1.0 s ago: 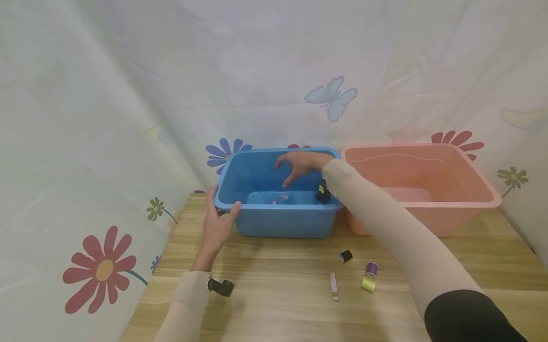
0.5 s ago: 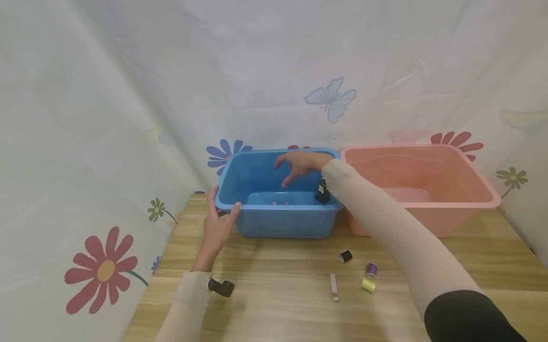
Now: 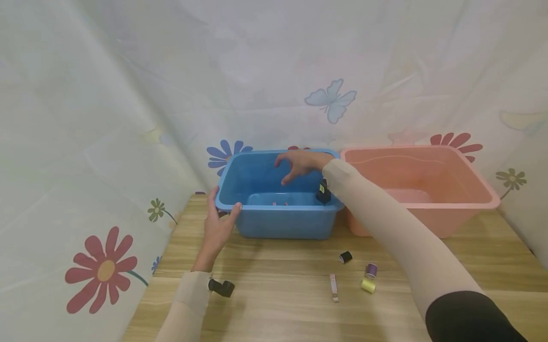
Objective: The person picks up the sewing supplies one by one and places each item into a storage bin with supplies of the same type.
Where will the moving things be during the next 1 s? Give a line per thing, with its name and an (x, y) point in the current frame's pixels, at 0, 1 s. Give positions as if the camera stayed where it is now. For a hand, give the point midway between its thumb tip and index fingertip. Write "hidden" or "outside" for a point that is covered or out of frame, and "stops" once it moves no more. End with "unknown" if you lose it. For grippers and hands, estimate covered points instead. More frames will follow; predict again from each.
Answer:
right hand: (273, 175) (275, 164)

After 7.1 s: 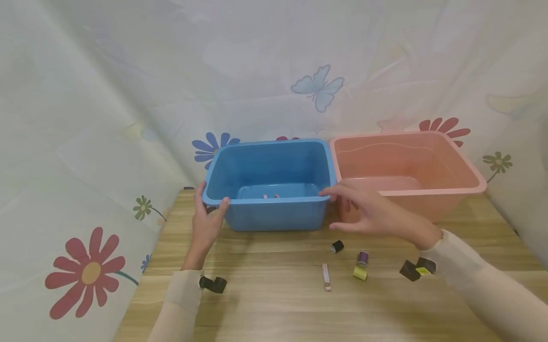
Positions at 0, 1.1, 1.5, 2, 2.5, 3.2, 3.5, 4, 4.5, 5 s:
right hand: (319, 212) (322, 247) (318, 253) (317, 263) (317, 269) (317, 272) stops

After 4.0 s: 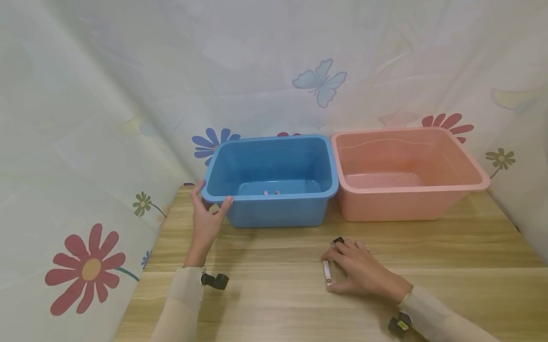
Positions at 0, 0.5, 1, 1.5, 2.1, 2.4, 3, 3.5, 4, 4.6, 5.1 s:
small pink and white clipper: (327, 272) (327, 271) (327, 272) (327, 272) (328, 271) (328, 270) (328, 266) (327, 261) (326, 254) (325, 246) (323, 240)
right hand: (318, 270) (318, 270) (318, 271) (318, 270) (318, 268) (319, 268) (320, 264) (319, 260) (318, 254) (316, 246) (314, 240)

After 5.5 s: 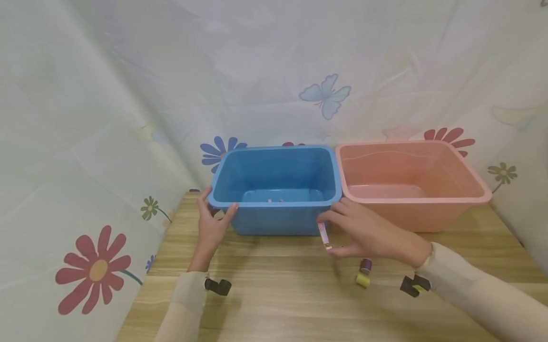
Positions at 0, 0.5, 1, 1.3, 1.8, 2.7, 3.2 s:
small pink and white clipper: (325, 236) (322, 219) (319, 205) (316, 195) (309, 181) (296, 162) hidden
right hand: (316, 236) (314, 220) (310, 206) (308, 197) (302, 185) (287, 165) unknown

